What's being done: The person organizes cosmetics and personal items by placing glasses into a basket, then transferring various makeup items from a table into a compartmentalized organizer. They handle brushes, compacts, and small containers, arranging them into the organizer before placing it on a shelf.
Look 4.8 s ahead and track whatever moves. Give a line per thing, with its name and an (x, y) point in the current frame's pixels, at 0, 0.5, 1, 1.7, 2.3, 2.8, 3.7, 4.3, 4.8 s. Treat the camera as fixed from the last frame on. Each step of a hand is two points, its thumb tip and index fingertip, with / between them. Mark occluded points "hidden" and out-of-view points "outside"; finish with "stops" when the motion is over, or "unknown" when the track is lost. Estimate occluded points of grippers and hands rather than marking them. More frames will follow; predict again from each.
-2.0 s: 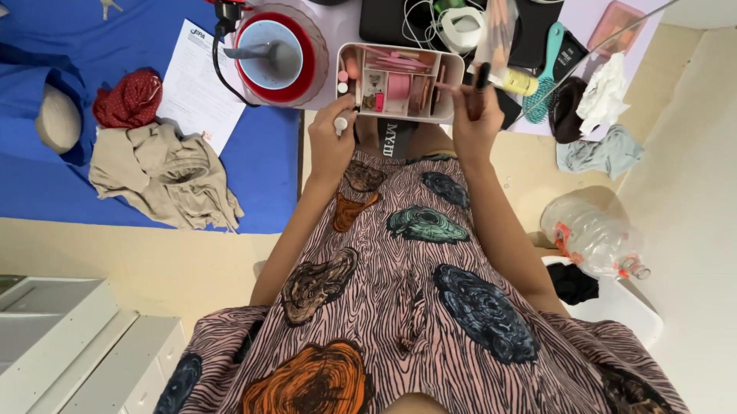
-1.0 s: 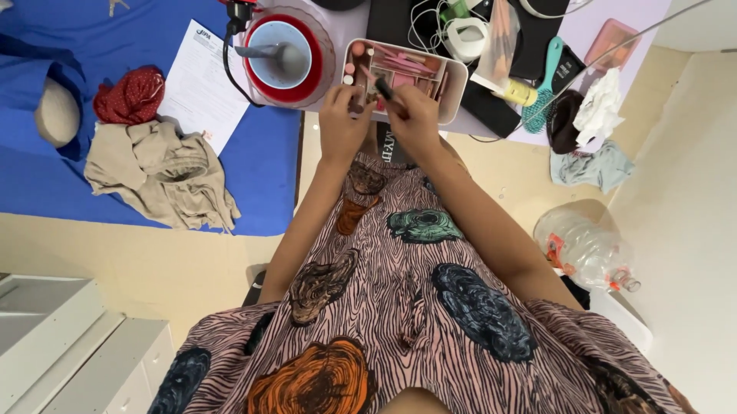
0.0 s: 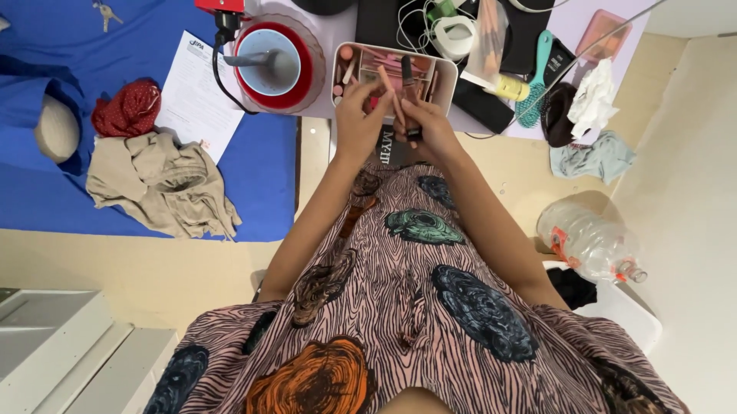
black-capped makeup tube: (409, 94) (382, 73) (371, 75) (379, 98) (349, 75) hidden hidden hidden hidden
slim pink makeup stick: (391, 95) (363, 90) (346, 70) (347, 82) stops
pink square compact: (603, 37) (603, 37) (603, 37) (603, 37) (603, 37) (603, 37) (599, 39) (594, 27) (628, 62)
left hand: (393, 92)/(388, 84) (359, 77)/(371, 92) (344, 93)/(340, 72) (340, 111)/(340, 92) (346, 116)/(338, 80) (421, 113)/(413, 121) (605, 100)/(615, 89) (590, 90)/(600, 81) (572, 100)/(592, 86)
right hand: (400, 96)/(397, 115) (371, 83)/(355, 81) (368, 70)/(355, 62) (371, 98)/(369, 88) (342, 86)/(347, 67) (367, 97)/(371, 89) (577, 47)/(624, 44) (562, 34)/(614, 27) (590, 75)/(648, 55)

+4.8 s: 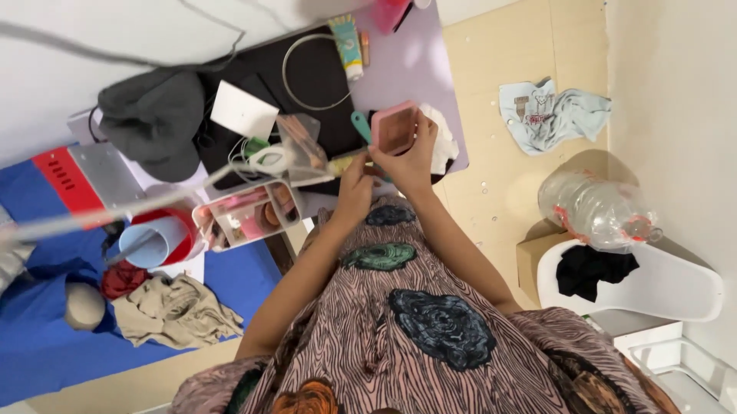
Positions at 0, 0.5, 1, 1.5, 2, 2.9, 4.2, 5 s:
pink square compact: (395, 129) (340, 223) (234, 247) (226, 245) (265, 207) (275, 198) stops
left hand: (367, 175)/(383, 155) (328, 254)/(341, 230) (245, 252)/(248, 244) (238, 240)/(237, 260) (277, 212)/(277, 227) (279, 213)/(286, 214) (286, 236)/(291, 240) (370, 169)/(373, 157)
right hand: (369, 152)/(416, 110) (328, 244)/(360, 197) (275, 227)/(267, 198) (282, 212)/(269, 184) (293, 216)/(275, 191) (292, 209)/(276, 184) (295, 177)/(317, 152) (378, 92)/(385, 86)

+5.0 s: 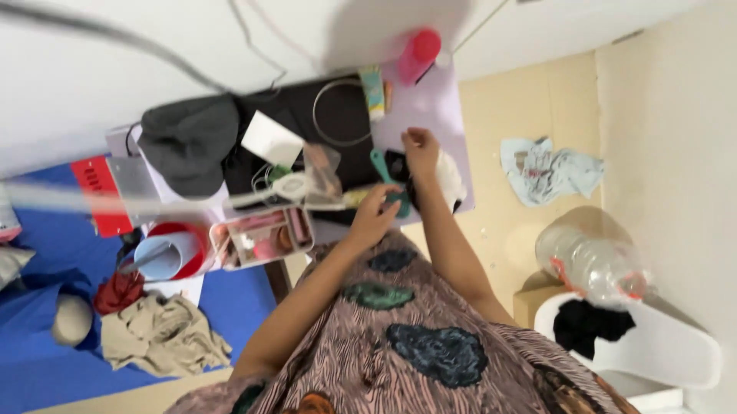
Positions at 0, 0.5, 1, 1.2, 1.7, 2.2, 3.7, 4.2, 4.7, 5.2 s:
peach and gold cosmetic tube: (388, 95) (388, 95) (392, 126) (395, 147) (308, 242) (227, 246) (229, 236) stops
left hand: (399, 200)/(402, 189) (392, 191)/(397, 186) (393, 197)/(401, 194) (399, 210)/(405, 205) (293, 253)/(300, 244) (218, 283)/(216, 274) (233, 243)/(236, 238) (200, 256)/(234, 245) (236, 264)/(260, 248) (245, 267)/(278, 258)
right hand: (405, 132)/(411, 128) (389, 106)/(401, 100) (390, 131)/(395, 128) (392, 158)/(398, 150) (303, 247)/(312, 234) (230, 246)/(223, 239) (318, 216)/(321, 204) (312, 227)/(309, 212) (316, 231)/(311, 220) (324, 236)/(330, 221)

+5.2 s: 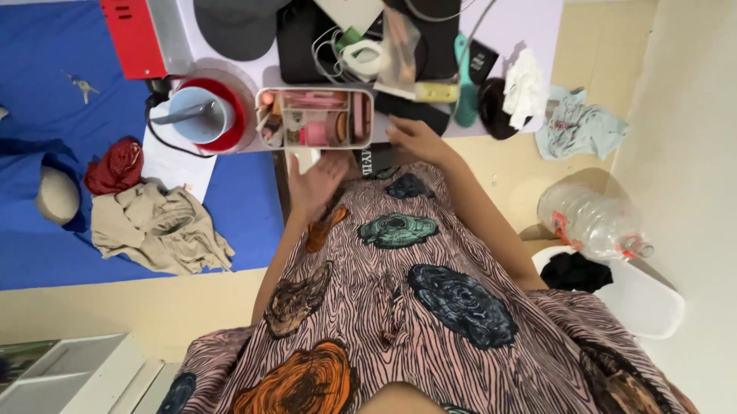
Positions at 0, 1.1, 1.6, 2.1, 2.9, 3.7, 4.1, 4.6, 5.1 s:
translucent pouch of makeup brushes: (398, 53) (393, 54) (395, 106) (403, 125) (403, 160) (438, 133) (454, 123) (449, 127) (427, 140)
black square compact: (481, 61) (476, 64) (477, 66) (496, 77) (408, 160) (440, 136) (455, 124) (451, 128) (427, 140)
thin pink makeup brush: hidden hidden hidden hidden hidden (448, 66) (443, 71) (485, 57) (493, 90)
left hand: (290, 151)/(327, 148) (386, 69)/(378, 66) (386, 107)/(382, 116) (394, 136)/(406, 125) (410, 163)/(400, 156) (447, 137)/(426, 130) (458, 127)/(445, 120) (454, 130)/(440, 121) (428, 143)/(418, 132)
right hand: (387, 129)/(389, 117) (460, 94)/(483, 57) (461, 92)/(490, 56) (498, 80)/(515, 71) (447, 152)/(443, 145) (449, 81)/(452, 73) (445, 76)/(454, 80) (481, 61)/(481, 62) (492, 90)/(488, 81)

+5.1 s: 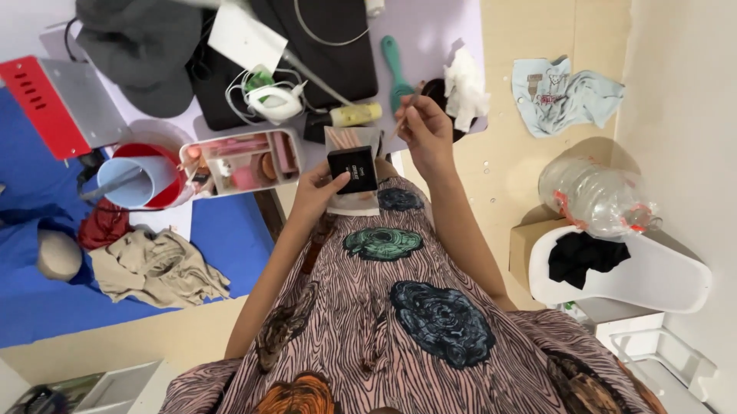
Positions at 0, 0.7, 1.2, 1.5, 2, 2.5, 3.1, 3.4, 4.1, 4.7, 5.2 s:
translucent pouch of makeup brushes: (352, 168) (221, 218) (247, 200) (246, 192) (217, 197) (242, 193) (251, 199) (249, 193) (236, 211) (244, 212) (252, 213)
black square compact: (352, 169) (203, 234) (241, 219) (276, 178) (276, 139) (237, 179) hidden hidden hidden (195, 224) (195, 224)
thin pink makeup brush: (409, 108) (275, 160) (310, 156) (331, 154) (316, 117) hidden hidden hidden hidden hidden (296, 198)
left hand: (353, 172)/(347, 159) (228, 223)/(225, 223) (231, 208)/(242, 195) (251, 213)/(245, 193) (217, 195)/(206, 204) (214, 184)/(217, 194) (265, 198)/(260, 189) (254, 190)/(252, 188) (235, 202)/(236, 199) (242, 207)/(239, 200) (245, 208)/(243, 207)
right hand: (407, 108)/(403, 99) (274, 172)/(272, 169) (265, 196)/(265, 178) (306, 152)/(307, 147) (295, 122)/(307, 115) (276, 154)/(266, 157) (261, 196)/(257, 199) (270, 189)/(265, 191) (255, 190)/(240, 189) (254, 191)/(258, 195) (314, 173)/(292, 192)

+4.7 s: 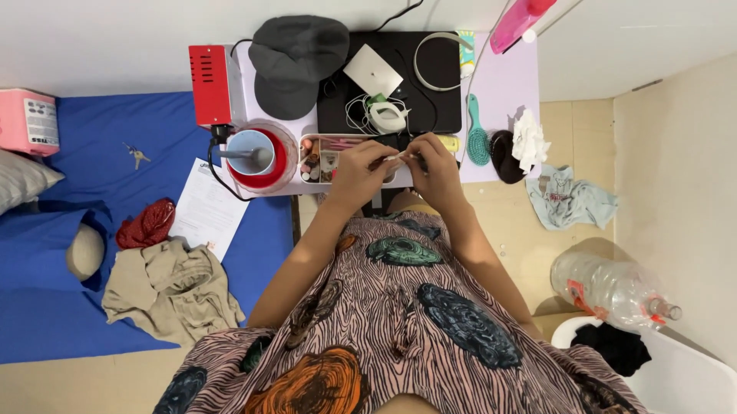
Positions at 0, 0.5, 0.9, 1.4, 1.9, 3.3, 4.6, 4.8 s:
translucent pouch of makeup brushes: (393, 167) (405, 165) (409, 169) (408, 170) (399, 164) (398, 170) (370, 166) (417, 180)
black square compact: (394, 143) (394, 143) (394, 143) (394, 143) (394, 143) (394, 143) (414, 141) (481, 179)
thin pink makeup brush: hidden (450, 153) (442, 160) (418, 163) hidden hidden hidden hidden
left hand: (398, 159)/(399, 151) (398, 161)/(401, 157) (401, 166)/(406, 162) (403, 163)/(408, 161) (404, 161)/(397, 146) (394, 179)/(385, 156) (359, 161)/(367, 174) (413, 172)/(414, 175)
right hand: (403, 153)/(408, 155) (476, 129)/(448, 148) (483, 135)/(450, 158) (429, 142)/(430, 150) (410, 159)/(408, 151) (397, 171)/(398, 166) (401, 166)/(426, 136) (476, 179)/(463, 169)

